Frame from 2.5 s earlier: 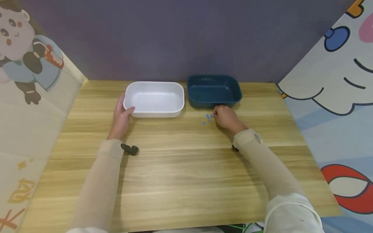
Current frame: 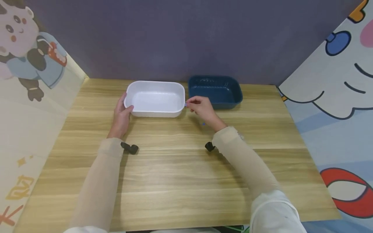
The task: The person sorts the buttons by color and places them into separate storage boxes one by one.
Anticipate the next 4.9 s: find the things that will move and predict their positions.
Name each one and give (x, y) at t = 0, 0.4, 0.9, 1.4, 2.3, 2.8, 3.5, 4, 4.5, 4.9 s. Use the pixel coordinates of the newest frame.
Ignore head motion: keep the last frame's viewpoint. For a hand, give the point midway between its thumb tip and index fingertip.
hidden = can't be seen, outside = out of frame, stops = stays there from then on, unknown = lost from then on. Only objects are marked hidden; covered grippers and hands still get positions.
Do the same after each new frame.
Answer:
small blue button: (186, 105) (181, 101) (176, 100) (173, 100) (170, 102) (170, 102) (170, 103) (170, 104) (171, 114) (171, 114)
right hand: (187, 103) (182, 100) (177, 99) (174, 100) (172, 101) (171, 102) (171, 103) (171, 104) (172, 104) (175, 103)

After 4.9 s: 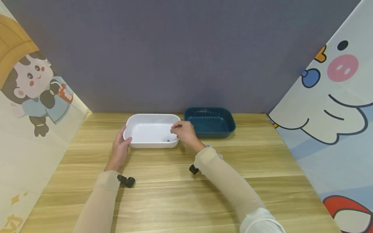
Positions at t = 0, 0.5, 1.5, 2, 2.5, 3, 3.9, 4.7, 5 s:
small blue button: hidden (201, 154) (201, 154) hidden hidden hidden hidden (195, 142) (192, 140)
right hand: (172, 130) (189, 132) (203, 149) (203, 154) (204, 155) (207, 154) (200, 153) (195, 142) (192, 140)

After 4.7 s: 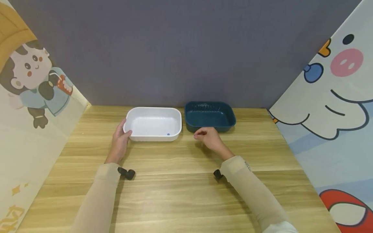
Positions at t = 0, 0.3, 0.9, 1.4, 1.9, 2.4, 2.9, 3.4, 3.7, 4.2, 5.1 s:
small blue button: (195, 137) (192, 135) (186, 131) (181, 129) (177, 127) (174, 126) (173, 126) (173, 133) hidden hidden hidden
right hand: (195, 137) (193, 134) (187, 131) (181, 129) (178, 128) (176, 126) (174, 126) (175, 125) (177, 125) (187, 126) (207, 135)

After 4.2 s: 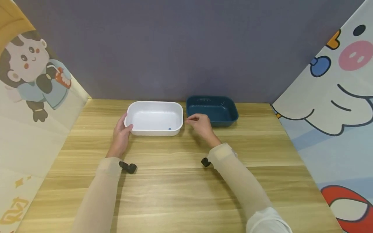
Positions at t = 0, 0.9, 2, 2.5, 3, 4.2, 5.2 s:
small blue button: (210, 135) (210, 135) (210, 135) (209, 135) (210, 135) (205, 128) (203, 126)
right hand: (188, 121) (208, 130) (211, 134) (211, 134) (211, 135) (207, 127) (203, 126)

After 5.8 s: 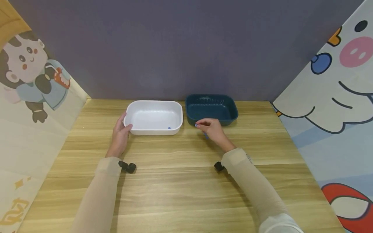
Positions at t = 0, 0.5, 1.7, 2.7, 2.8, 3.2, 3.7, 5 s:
small blue button: (197, 126) (192, 124) (182, 123) (175, 121) (175, 121) hidden hidden hidden
right hand: (197, 125) (193, 124) (183, 123) (176, 122) (176, 122) (178, 122) (191, 121) (208, 133)

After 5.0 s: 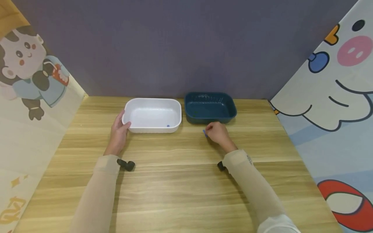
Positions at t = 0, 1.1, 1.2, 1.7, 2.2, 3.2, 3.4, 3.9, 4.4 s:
small blue button: (206, 135) (206, 135) (206, 134) (205, 132) (203, 129) (199, 127) (198, 127) (195, 124) (190, 122)
right hand: (207, 132) (210, 136) (210, 136) (206, 133) (204, 130) (200, 127) (199, 127) (196, 124) (191, 121)

